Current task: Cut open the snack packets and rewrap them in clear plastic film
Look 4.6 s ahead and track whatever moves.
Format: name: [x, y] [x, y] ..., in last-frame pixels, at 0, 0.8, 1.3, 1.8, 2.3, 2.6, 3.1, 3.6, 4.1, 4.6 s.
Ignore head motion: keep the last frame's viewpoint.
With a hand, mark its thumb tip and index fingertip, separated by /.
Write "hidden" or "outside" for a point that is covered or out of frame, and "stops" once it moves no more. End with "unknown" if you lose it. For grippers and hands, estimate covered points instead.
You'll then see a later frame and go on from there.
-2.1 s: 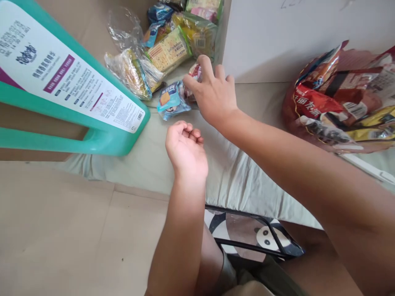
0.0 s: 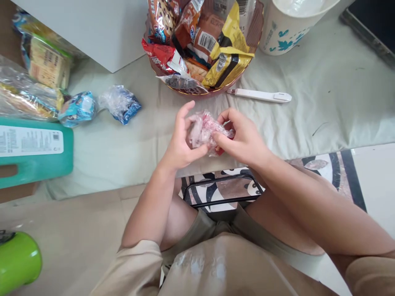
red snack packet: [209, 134] [205, 144] [206, 139] [199, 126] [195, 126] [195, 125] [198, 123] [192, 123] [176, 116] [167, 110]
clear plastic film: [207, 132] [203, 139] [205, 137] [199, 125] [195, 124] [195, 124] [198, 122] [193, 122] [175, 113] [165, 107]
white utility knife: [259, 95] [259, 95] [259, 95] [259, 95] [244, 119] [203, 134] [211, 128] [208, 132] [206, 137] [206, 138]
left hand: [210, 153]/[194, 103] [200, 142]/[206, 125] [196, 140]/[206, 138] [195, 136]/[197, 133] [193, 135]/[188, 127] [205, 138]/[189, 115] [193, 134]/[189, 116] [192, 134]/[183, 118] [171, 129]/[153, 110] [153, 119]/[138, 109]
right hand: [212, 136]/[219, 129] [207, 136]/[206, 110] [211, 133]/[211, 141] [231, 116]/[230, 114] [241, 124]/[242, 122] [203, 138]/[205, 140] [207, 135]/[214, 140] [207, 139]/[214, 145] [209, 142]/[212, 149] [209, 144]/[213, 149]

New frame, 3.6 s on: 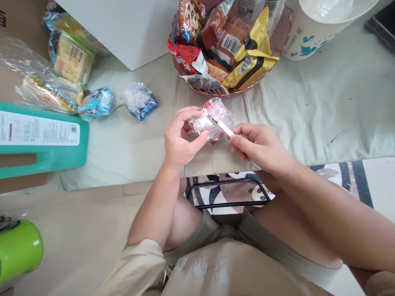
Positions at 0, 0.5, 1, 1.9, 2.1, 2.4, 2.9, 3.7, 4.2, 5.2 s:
red snack packet: [211, 122] [195, 114] [187, 108] [198, 121] [197, 119] [209, 128] [218, 121] [223, 128] [223, 131] [225, 131]
clear plastic film: [212, 121] [195, 111] [186, 105] [196, 120] [196, 117] [206, 125] [222, 125] [219, 129] [208, 119] [211, 126]
white utility knife: [229, 132] [227, 136] [228, 136] [270, 108] [276, 105] stops
left hand: [210, 133]/[202, 116] [191, 126]/[172, 108] [174, 116]/[159, 106] [191, 123]/[177, 119] [200, 130]/[180, 114] [193, 115]/[186, 118] [177, 118]/[172, 120] [184, 123]/[185, 128] [171, 109]/[162, 116] [160, 106]/[148, 107]
right hand: [224, 139]/[230, 145] [225, 142]/[228, 149] [226, 144]/[229, 149] [268, 111]/[266, 99] [260, 115]/[256, 100] [240, 133]/[231, 117] [267, 121]/[263, 127] [265, 118]/[250, 127] [241, 135]/[229, 123] unknown

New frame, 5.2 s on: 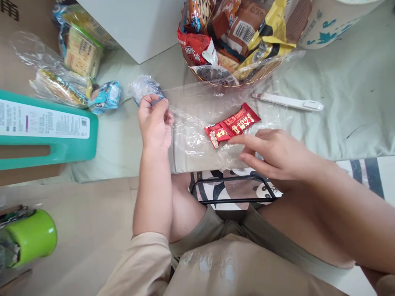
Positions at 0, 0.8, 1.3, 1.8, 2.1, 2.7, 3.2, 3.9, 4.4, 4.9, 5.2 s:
red snack packet: [233, 125] [226, 129] [244, 117] outside [240, 50] stops
clear plastic film: [219, 119] [216, 130] [220, 126] [226, 128] [221, 125] [222, 134] [222, 136] [225, 136] [215, 142] [230, 124] [230, 113]
cream and red snack packet: [214, 138] [227, 134] [236, 117] [301, 60] [287, 45] [230, 51] [224, 45] [222, 62] stops
left hand: [168, 98]/[156, 99] [189, 121]/[186, 126] [190, 118]/[187, 123] [191, 118]/[189, 121] [190, 119]/[189, 121] [191, 120]/[194, 121] [191, 120]/[191, 123] [190, 121]/[189, 125] [175, 119]/[177, 124] [180, 97]/[178, 104] [177, 98]/[176, 100]

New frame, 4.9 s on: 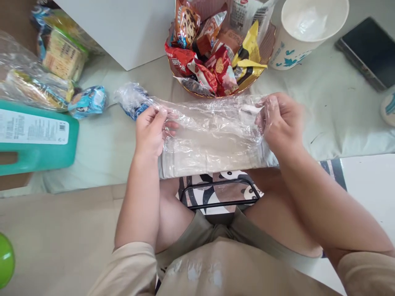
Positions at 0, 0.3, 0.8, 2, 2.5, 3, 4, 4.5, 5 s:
clear plastic film: [214, 132] [214, 122] [211, 124] [215, 117] [217, 124] [219, 133] [218, 132] [216, 136] [205, 158]
left hand: [168, 106]/[166, 113] [165, 107]/[164, 109] [162, 111]/[156, 114] [168, 112]/[169, 107] [166, 111]/[165, 109] [161, 118]/[161, 120] [154, 106]/[162, 117] [171, 114]/[165, 121] [173, 135]/[178, 118]
right hand: [267, 94]/[255, 112] [271, 86]/[261, 108] [253, 103]/[257, 106] [261, 113]/[263, 109] [263, 113]/[268, 110] [278, 108]/[274, 101] [257, 113]/[265, 99] [255, 115]/[260, 102] [256, 113]/[258, 109]

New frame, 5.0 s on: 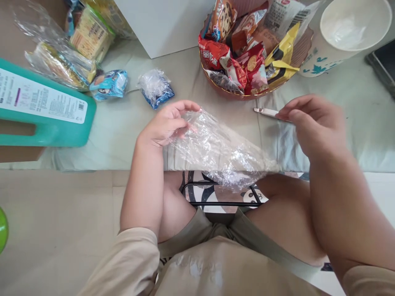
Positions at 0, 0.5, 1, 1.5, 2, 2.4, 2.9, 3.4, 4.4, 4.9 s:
clear plastic film: [219, 154] [235, 136] [237, 125] [245, 104] [238, 122] [236, 130] [244, 145] [236, 136] [238, 120] [239, 117]
left hand: [190, 127]/[198, 111] [193, 84]/[209, 93] [235, 137]/[230, 130] [231, 129]/[226, 128] [223, 111]/[222, 108] [226, 115]/[222, 99] [216, 122]/[218, 123] [214, 125]/[217, 119] [224, 133]/[224, 128] [220, 120]/[223, 117]
right hand: [280, 114]/[282, 111] [234, 136]/[241, 136] [242, 121]/[252, 124] [245, 123]/[249, 124] [247, 120]/[245, 119] [249, 118]/[252, 122] [257, 119]/[259, 128] [249, 126]/[262, 105] [244, 120]/[255, 123] [249, 116]/[253, 118]

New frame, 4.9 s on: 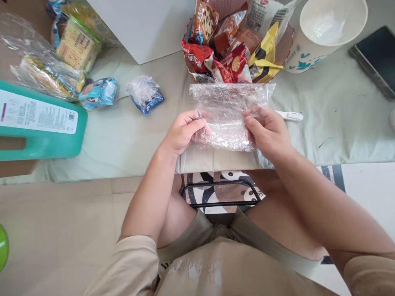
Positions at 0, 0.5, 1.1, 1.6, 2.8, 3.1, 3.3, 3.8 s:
clear plastic film: [228, 118] [229, 130] [223, 121] [223, 148] [233, 130] [231, 130] [227, 132] [228, 129]
left hand: [210, 122]/[213, 118] [201, 111]/[202, 124] [202, 130]/[204, 111] [209, 141]/[222, 126] [231, 129]/[231, 129] [222, 121]/[220, 105] [216, 113]/[220, 116] [223, 120]/[224, 119]
right hand: [238, 116]/[243, 117] [253, 115]/[257, 121] [247, 124]/[248, 105] [221, 163]/[227, 162] [228, 139]/[223, 129] [226, 135]/[226, 129] [224, 141]/[221, 122] [231, 126]/[234, 109]

